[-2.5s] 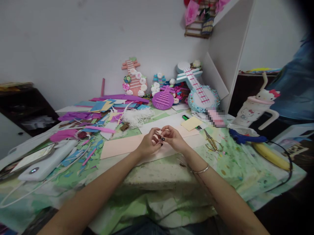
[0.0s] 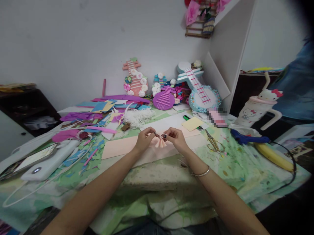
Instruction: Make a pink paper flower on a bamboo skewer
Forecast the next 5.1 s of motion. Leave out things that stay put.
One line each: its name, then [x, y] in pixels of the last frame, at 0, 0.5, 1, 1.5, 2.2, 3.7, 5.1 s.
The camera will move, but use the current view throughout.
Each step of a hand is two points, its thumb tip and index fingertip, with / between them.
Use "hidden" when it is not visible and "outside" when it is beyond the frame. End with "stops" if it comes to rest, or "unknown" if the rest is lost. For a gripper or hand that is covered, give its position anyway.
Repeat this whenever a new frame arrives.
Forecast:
left hand: [154, 134]/[156, 136] [154, 134]/[153, 134] [153, 135]/[154, 135] [154, 135]/[153, 135] [156, 136]/[156, 137] [160, 136]/[161, 136] [161, 137]/[160, 137]

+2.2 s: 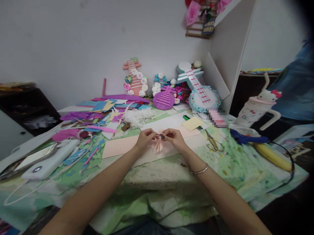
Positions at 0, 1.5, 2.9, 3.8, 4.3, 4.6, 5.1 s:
left hand: [156, 135]/[156, 136] [160, 135]/[162, 136] [161, 137]/[160, 137] [162, 136]/[161, 141] [162, 137]/[162, 141] [161, 139]/[162, 142] [162, 136]/[161, 139]

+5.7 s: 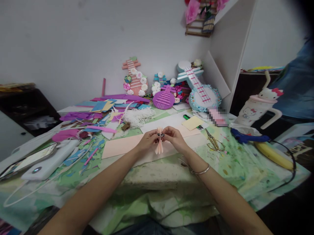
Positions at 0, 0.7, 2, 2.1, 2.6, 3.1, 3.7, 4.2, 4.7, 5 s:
pleated pink paper: [159, 141] [160, 137] [164, 140] [164, 140] [159, 132] [159, 132] [161, 138] [159, 138] [156, 139] [156, 138]
piece of white string: [160, 134] [160, 134] [162, 136] [162, 136] [160, 132] [158, 131] [160, 135] [158, 133] [153, 135] [152, 133]
left hand: [161, 135]/[161, 138] [159, 133]/[158, 136] [158, 134]/[154, 137] [158, 134]/[154, 138] [150, 125]/[150, 127] [149, 127]/[148, 126] [154, 132]/[152, 132] [154, 129]/[152, 131] [151, 130]/[149, 131] [151, 129]/[149, 130]
right hand: [162, 135]/[164, 134] [166, 133]/[168, 133] [171, 136]/[169, 135] [171, 136]/[169, 135] [165, 131]/[167, 133] [163, 133]/[166, 134] [164, 132]/[167, 133] [167, 128]/[169, 127] [210, 141]/[215, 141] [213, 141]/[218, 143]

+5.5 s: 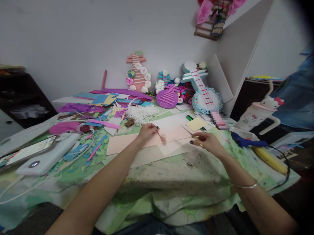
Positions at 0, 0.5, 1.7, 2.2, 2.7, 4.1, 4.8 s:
pleated pink paper: [162, 137] [163, 138] [160, 136] [165, 133] [161, 125] [161, 127] [169, 133]
gold-handled scissors: [195, 137] [171, 135] [178, 127] [185, 128] [177, 135] [186, 126] [199, 131]
left hand: [159, 128]/[157, 129] [159, 127]/[157, 129] [138, 121]/[131, 113] [158, 133]/[162, 131] [161, 127]/[160, 126] [164, 129]/[162, 126] [169, 133]/[166, 131]
right hand: [192, 141]/[193, 138] [172, 138]/[174, 137] [175, 132]/[177, 130] [178, 129]/[179, 130] [170, 143]/[172, 140] [184, 130]/[185, 126] [174, 135]/[173, 124]

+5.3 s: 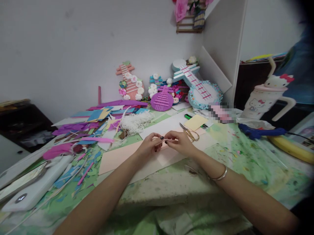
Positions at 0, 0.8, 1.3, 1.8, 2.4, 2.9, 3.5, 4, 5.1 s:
left hand: [164, 139]/[162, 138] [163, 140]/[162, 139] [162, 140]/[161, 140] [163, 140]/[160, 140] [161, 138]/[159, 138] [159, 136]/[154, 134] [164, 140]/[163, 141] [166, 143]/[167, 142] [162, 143]/[165, 145]
right hand: [168, 142]/[164, 141] [167, 141]/[167, 141] [169, 141]/[168, 141] [168, 145]/[166, 138] [169, 142]/[166, 137] [168, 138]/[168, 132] [169, 138]/[167, 138] stops

